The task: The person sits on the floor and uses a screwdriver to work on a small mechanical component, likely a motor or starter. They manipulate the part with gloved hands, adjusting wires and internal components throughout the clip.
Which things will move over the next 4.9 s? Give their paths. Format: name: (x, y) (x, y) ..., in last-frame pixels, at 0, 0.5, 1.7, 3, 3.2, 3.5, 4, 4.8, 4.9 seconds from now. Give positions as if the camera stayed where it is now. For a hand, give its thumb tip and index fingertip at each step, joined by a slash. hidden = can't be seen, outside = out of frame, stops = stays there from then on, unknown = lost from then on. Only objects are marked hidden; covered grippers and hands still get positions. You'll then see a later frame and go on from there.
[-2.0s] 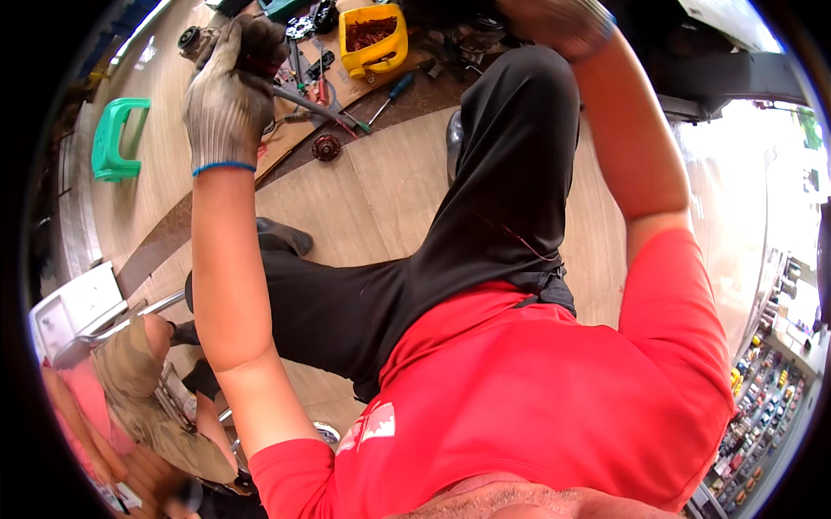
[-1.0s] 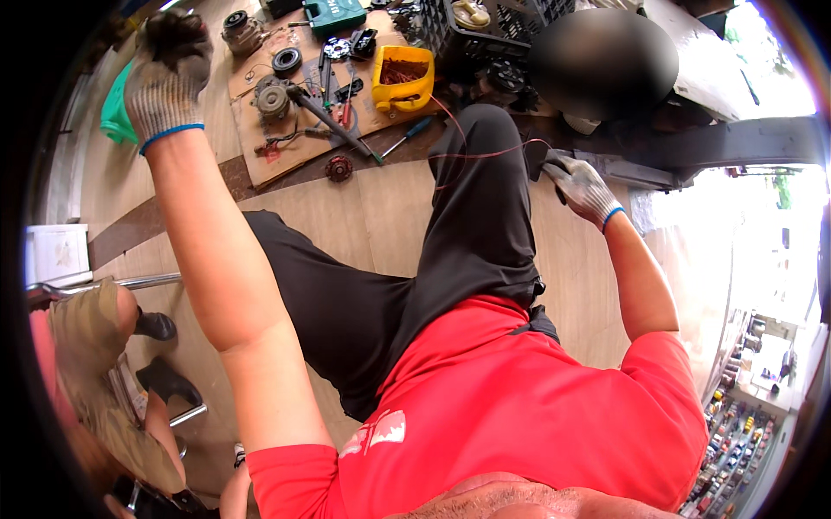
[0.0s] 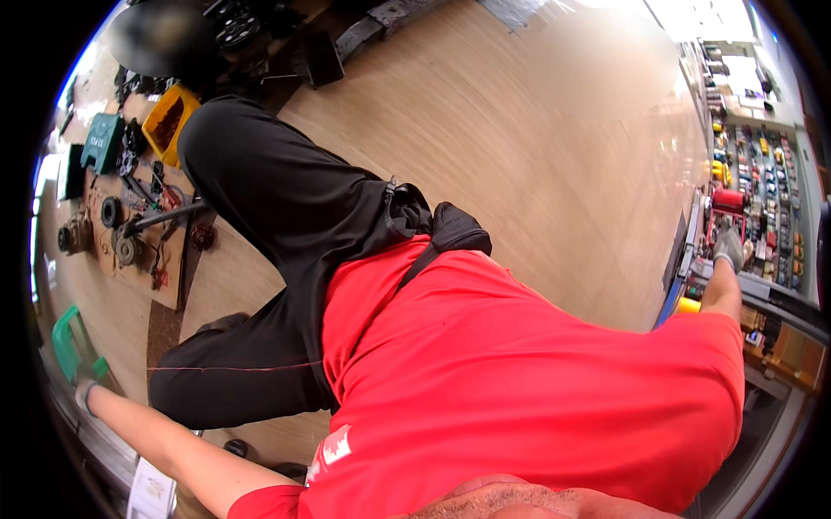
thin red copper wire coil: (234, 368) hidden (75, 312) (73, 314) (73, 315) (83, 308) (111, 281) (85, 298) (85, 299)
right hand: (725, 221)/(728, 233) (516, 44)/(519, 34) (105, 302)/(107, 297) (107, 296)/(111, 284) (113, 303)/(115, 297) (119, 299)/(120, 295) (124, 257)/(119, 252) (127, 283)/(116, 298) (129, 284)/(117, 297)

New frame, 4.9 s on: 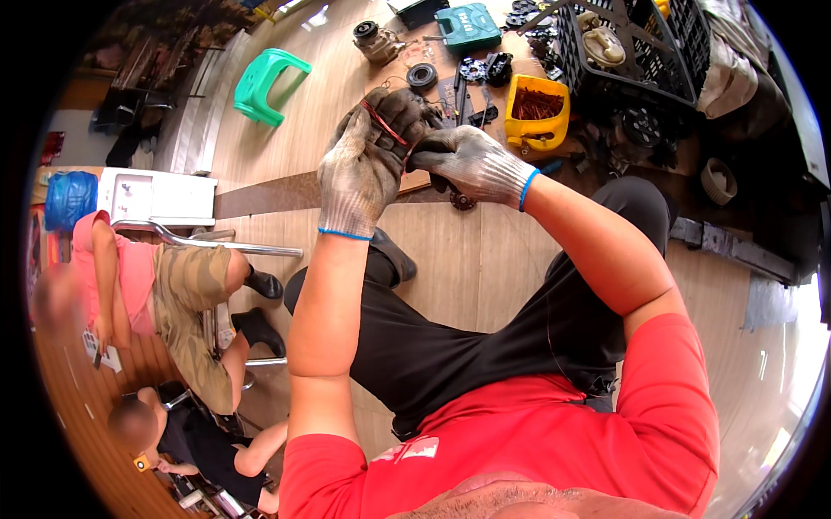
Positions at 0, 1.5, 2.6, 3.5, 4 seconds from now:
thin red copper wire coil: (387, 127) (426, 145) (400, 116) (389, 130) (426, 144)
left hand: (352, 110)/(381, 93) (409, 151)/(441, 146) (396, 123)/(408, 115) (364, 117)/(404, 104) (424, 165)/(428, 151)
right hand: (434, 184)/(409, 170) (449, 177)/(445, 170) (425, 130)/(419, 137) (451, 165)/(425, 165) (451, 150)/(437, 144)

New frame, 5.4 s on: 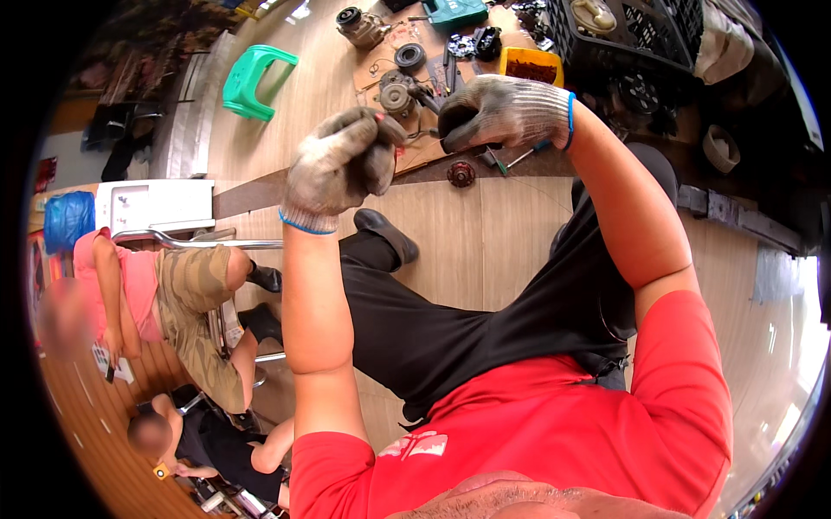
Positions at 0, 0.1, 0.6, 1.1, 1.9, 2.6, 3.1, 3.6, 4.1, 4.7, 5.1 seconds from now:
thin red copper wire coil: (380, 119) (411, 141) (408, 106) (361, 115) (364, 103) (341, 88) (397, 80) (386, 80) (351, 109) (375, 107) (427, 113)
left hand: (363, 119)/(393, 128) (404, 144)/(418, 160) (403, 123)/(406, 112) (332, 84)/(350, 75) (334, 72)/(346, 64) (325, 53)/(341, 46) (358, 31)/(394, 26) (349, 52)/(372, 46) (312, 91)/(329, 77) (343, 87)/(384, 83) (426, 121)/(434, 119)
right hand: (464, 150)/(450, 134) (475, 147)/(453, 135) (433, 136)/(421, 136) (461, 54)/(446, 21) (509, 85)/(499, 74) (668, 348)/(673, 343) (623, 477)/(630, 469) (618, 145)/(627, 95) (390, 140)/(387, 140) (427, 132)/(423, 121) (456, 88)/(453, 81)

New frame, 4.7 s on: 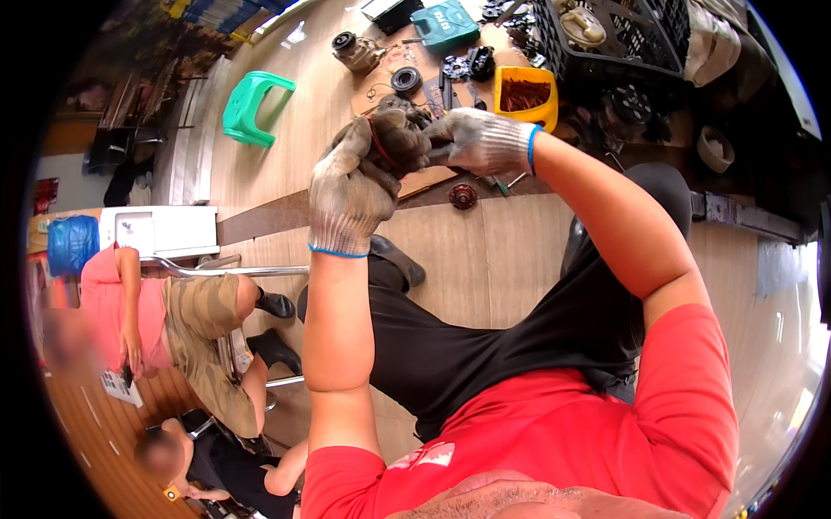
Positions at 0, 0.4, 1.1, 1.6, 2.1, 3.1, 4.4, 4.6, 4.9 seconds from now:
thin red copper wire coil: (379, 140) (429, 144) (376, 128) (375, 136) (421, 133) (382, 140) (384, 137) (392, 146) (430, 154)
left hand: (347, 123)/(387, 118) (429, 153)/(436, 150) (340, 117)/(366, 99) (340, 121)/(380, 108) (424, 147)/(430, 141) (343, 117)/(381, 102) (341, 116)/(373, 98) (380, 130)/(419, 128) (427, 165)/(432, 160)
right hand: (429, 162)/(425, 150) (456, 119)/(453, 111) (413, 167)/(404, 159) (431, 165)/(419, 154) (447, 133)/(432, 126) (448, 163)/(422, 163) (439, 169)/(411, 169) (450, 164)/(440, 158) (473, 134)/(436, 131)

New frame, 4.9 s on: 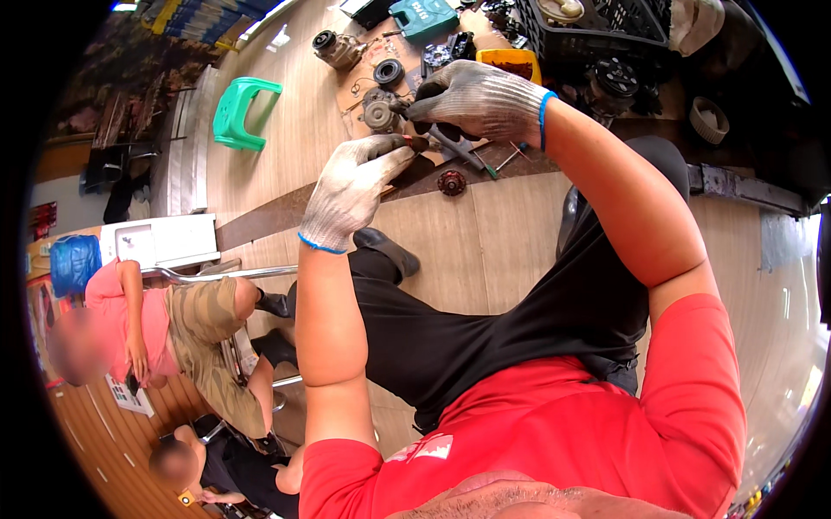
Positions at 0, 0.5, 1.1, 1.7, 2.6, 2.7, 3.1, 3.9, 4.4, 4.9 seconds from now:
thin red copper wire coil: (404, 139) (373, 115) (370, 121) (429, 142) (381, 126) (372, 125) (254, 161) (340, 136) (317, 138) (348, 126)
left hand: (400, 150)/(408, 145) (346, 104)/(369, 92) (315, 108)/(346, 97) (420, 161)/(426, 142) (356, 107)/(371, 99) (344, 105)/(363, 97) (227, 142)/(236, 127) (309, 125)/(329, 108) (304, 146)/(332, 139) (338, 135)/(363, 133)
right hand: (446, 115)/(408, 116) (402, 146)/(393, 143) (427, 152)/(394, 156) (445, 122)/(434, 126) (403, 153)/(392, 143) (396, 155)/(386, 143) (433, 182)/(439, 173) (353, 160)/(353, 137) (398, 182)/(364, 176) (398, 150)/(367, 140)

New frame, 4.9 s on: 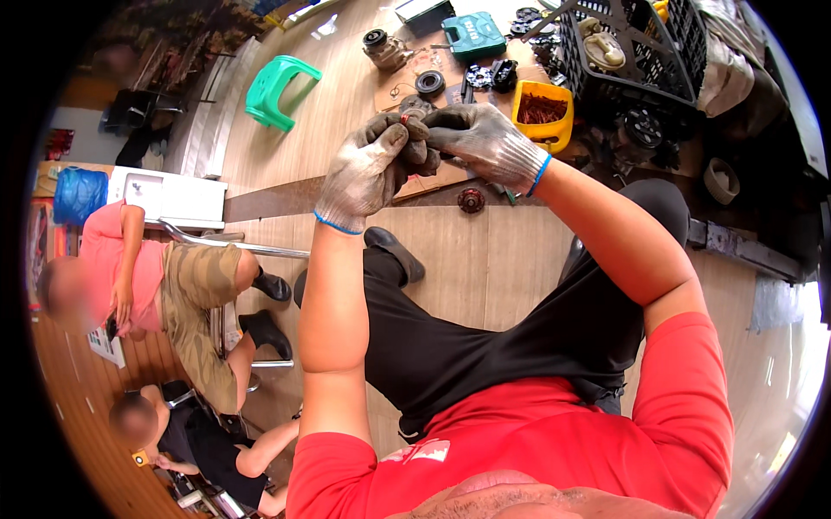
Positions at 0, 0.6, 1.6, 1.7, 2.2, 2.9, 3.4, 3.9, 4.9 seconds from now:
thin red copper wire coil: (404, 119) (419, 104) (413, 124) (418, 121) (421, 104) (407, 129) (418, 122) (413, 110) (414, 134)
left hand: (394, 124)/(418, 129) (419, 108)/(427, 107) (388, 97)/(403, 102) (391, 92)/(413, 95) (374, 92)/(425, 82) (383, 89)/(413, 92) (385, 89)/(406, 88) (383, 89)/(407, 90) (372, 87)/(403, 90)
right hand: (443, 153)/(416, 136) (434, 119)/(441, 116) (418, 146)/(420, 145) (419, 146)/(424, 149) (422, 131)/(427, 153) (414, 141)/(413, 157) (420, 149)/(441, 119) (420, 141)/(436, 138) (456, 184)/(419, 146)

